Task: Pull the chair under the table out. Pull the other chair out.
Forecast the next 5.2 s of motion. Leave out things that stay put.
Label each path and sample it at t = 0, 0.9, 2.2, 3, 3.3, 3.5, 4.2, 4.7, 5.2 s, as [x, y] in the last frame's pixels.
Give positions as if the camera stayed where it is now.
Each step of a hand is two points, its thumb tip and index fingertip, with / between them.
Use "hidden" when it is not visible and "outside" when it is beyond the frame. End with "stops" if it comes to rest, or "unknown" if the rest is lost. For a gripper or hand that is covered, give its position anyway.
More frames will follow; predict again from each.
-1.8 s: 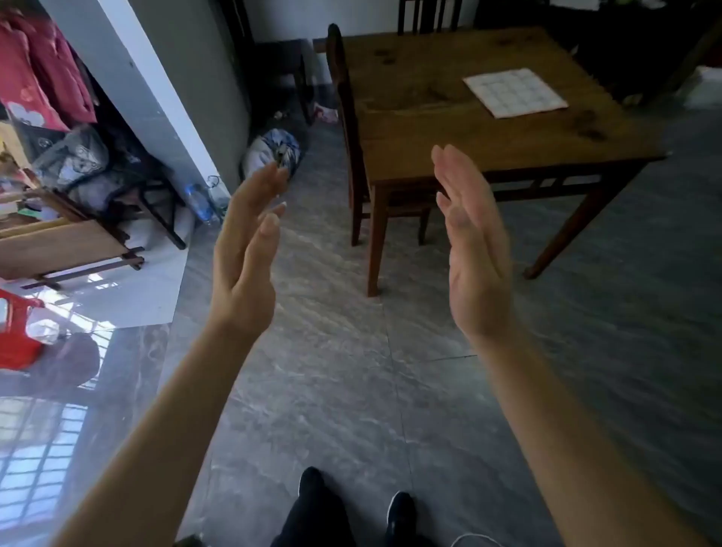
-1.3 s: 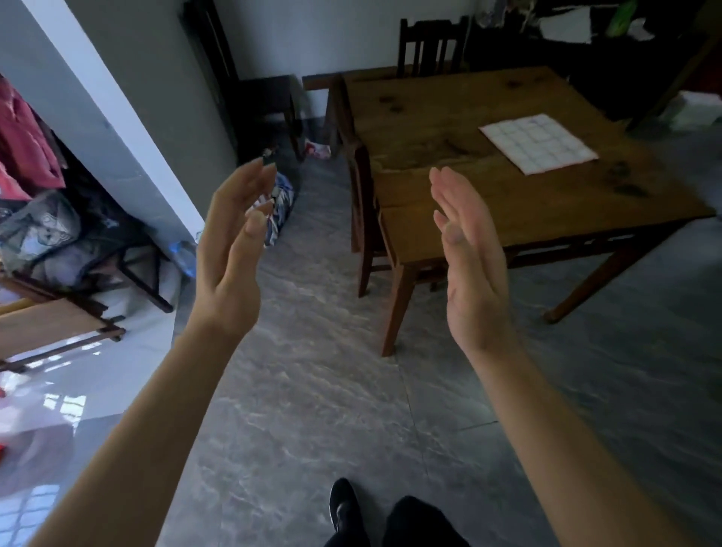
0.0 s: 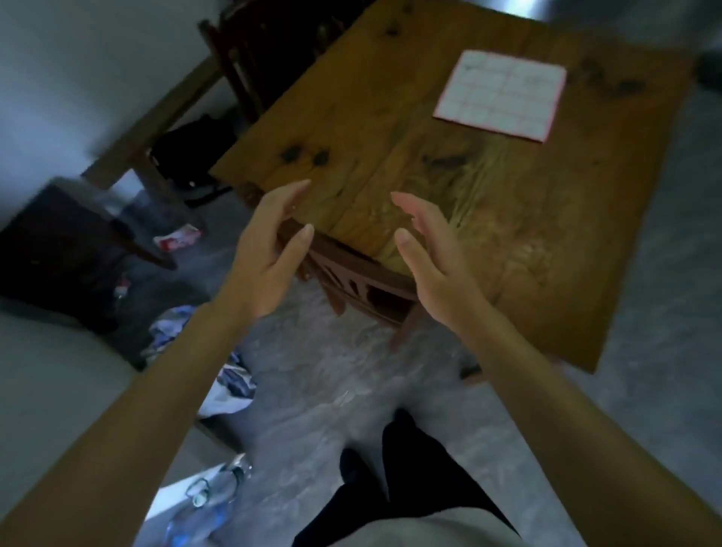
dark wooden chair with carved back: [361, 284] [360, 286] [378, 383] [369, 408] [370, 402] [371, 401] [324, 360] stops
left hand: [312, 222]/[310, 187] [290, 244]/[294, 227] [287, 416]/[287, 402] [267, 464]/[295, 433] [270, 497]/[285, 446] [272, 517]/[289, 450] [129, 275]/[146, 270] [34, 153]/[59, 143] [53, 16]/[79, 17]
right hand: [400, 228]/[398, 196] [375, 285]/[380, 270] [402, 486]/[414, 468] outside/[387, 524] outside/[379, 520] outside/[379, 523] [195, 396]/[200, 362] [151, 170]/[175, 159] [159, 49]/[175, 40]

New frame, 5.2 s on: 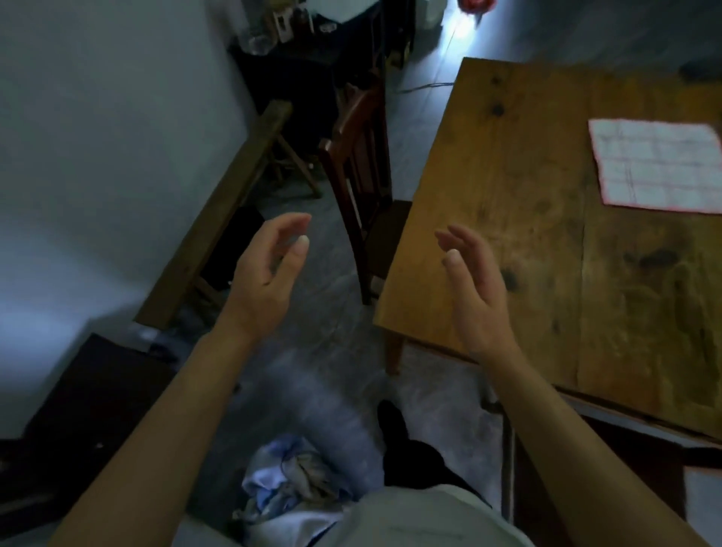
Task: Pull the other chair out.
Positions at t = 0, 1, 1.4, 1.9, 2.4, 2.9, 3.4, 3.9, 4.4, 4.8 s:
dark wooden chair with slatted back: [370, 201] [367, 185] [393, 199] [387, 201] [369, 197] [336, 194] [329, 194] [313, 211] [290, 237] [282, 260]
left hand: [301, 233]/[310, 216] [337, 84]/[369, 75] [367, 108]/[378, 114] [359, 123]/[365, 116] [330, 119]/[340, 114] [290, 117]/[299, 112] [286, 106]/[291, 105] [252, 137]/[263, 135] [224, 160]/[238, 160] [202, 203]/[213, 197]
right hand: [452, 247]/[449, 223] [357, 87]/[377, 97] [340, 132]/[351, 137] [341, 140]/[350, 135] [317, 141]/[324, 136] [275, 136]/[282, 131] [277, 131]/[286, 124] [252, 167]/[264, 166] [228, 191]/[244, 188] [216, 237]/[236, 230]

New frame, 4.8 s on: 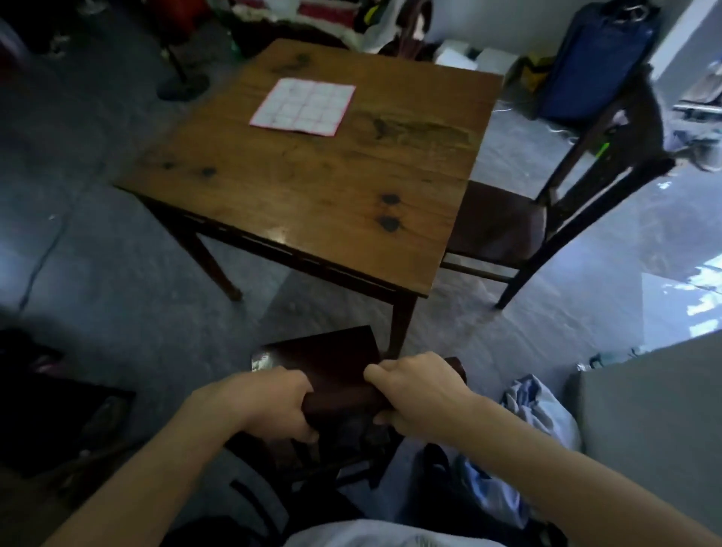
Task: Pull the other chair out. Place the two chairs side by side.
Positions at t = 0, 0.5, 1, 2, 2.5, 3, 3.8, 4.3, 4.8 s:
dark wooden chair with slatted back: [333, 406] [334, 414] [380, 394] [512, 350] [574, 318] [611, 267] [614, 253] [579, 237] [593, 267]
left hand: [316, 442]/[303, 431] [341, 454]/[317, 453] [423, 408]/[406, 416] [578, 341]/[582, 354] [639, 295]/[645, 308] [683, 239]/[694, 245] [683, 243]/[667, 242] [637, 243]/[643, 227] [697, 288]/[675, 289]
right hand: [374, 415]/[372, 381] [377, 399]/[369, 373] [429, 350]/[411, 329] [526, 299]/[506, 299] [596, 263]/[574, 266] [632, 216]/[617, 218] [647, 201]/[629, 195] [626, 199]/[610, 188] [672, 244]/[664, 247]

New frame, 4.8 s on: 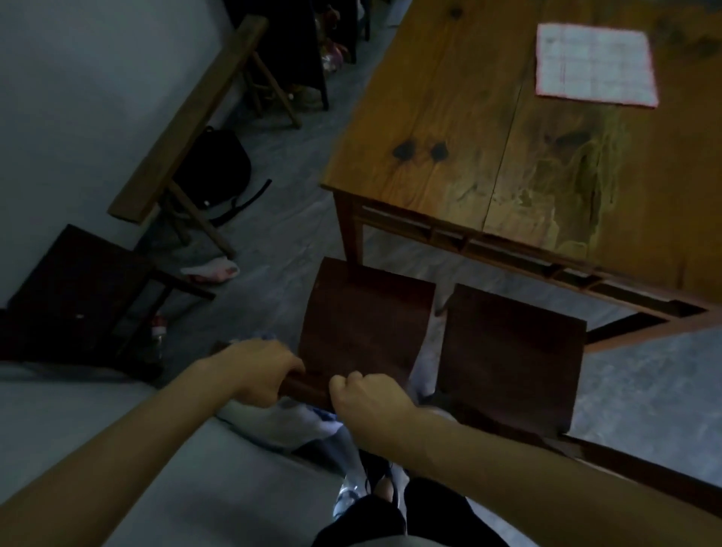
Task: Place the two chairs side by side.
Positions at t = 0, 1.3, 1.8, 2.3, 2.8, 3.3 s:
dark wooden chair with carved back: [510, 389] [612, 467] [616, 472] [578, 490] stops
dark wooden chair with slatted back: [355, 350] [410, 380] stops
left hand: [277, 398]/[290, 391] [556, 504]/[579, 468] [507, 469]/[521, 452] [447, 477]/[467, 464] [420, 465]/[425, 428] [415, 460]/[424, 430]
right hand: [348, 405]/[343, 390] outside outside outside outside outside

